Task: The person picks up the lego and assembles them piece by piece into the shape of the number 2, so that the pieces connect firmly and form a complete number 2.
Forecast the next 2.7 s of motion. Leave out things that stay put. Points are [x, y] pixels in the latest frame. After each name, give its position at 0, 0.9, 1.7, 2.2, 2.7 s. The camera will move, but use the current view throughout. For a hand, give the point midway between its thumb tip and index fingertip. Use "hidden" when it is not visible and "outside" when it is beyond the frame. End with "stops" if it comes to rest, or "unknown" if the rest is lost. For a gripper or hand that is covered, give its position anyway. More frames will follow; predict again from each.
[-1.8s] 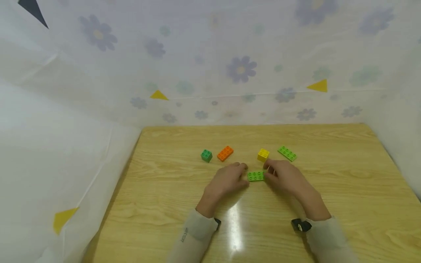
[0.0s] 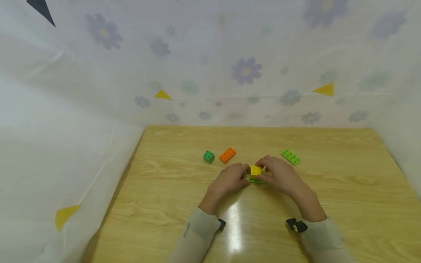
left hand: [251, 177] [251, 178] [251, 178] [250, 179] [229, 159]

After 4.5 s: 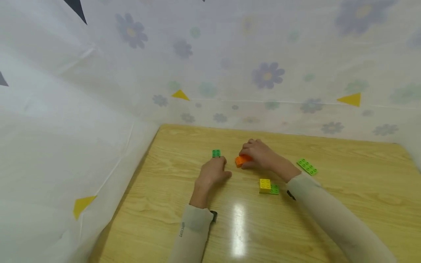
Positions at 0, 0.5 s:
orange flat lego plate: [243, 160] [262, 153]
left hand: [230, 169] [248, 171]
right hand: [242, 162] [261, 156]

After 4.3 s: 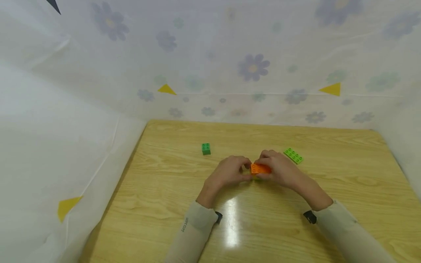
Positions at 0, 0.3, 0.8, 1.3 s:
light green flat lego plate: hidden hidden [257, 181] [248, 189]
yellow square lego brick: [255, 177] [254, 178] [251, 180] [241, 187]
orange flat lego plate: [261, 169] [260, 169] [257, 172] [247, 180]
left hand: [254, 173] [253, 174] [249, 175] [240, 183]
right hand: [257, 172] [257, 172] [261, 159] [239, 152]

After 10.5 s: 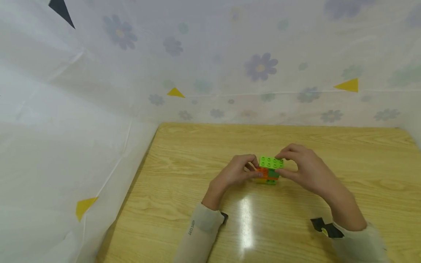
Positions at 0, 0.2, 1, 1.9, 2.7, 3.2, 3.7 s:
dark green square lego brick: [272, 173] [272, 174] [271, 174] [272, 174] [273, 175] [274, 171] [271, 164]

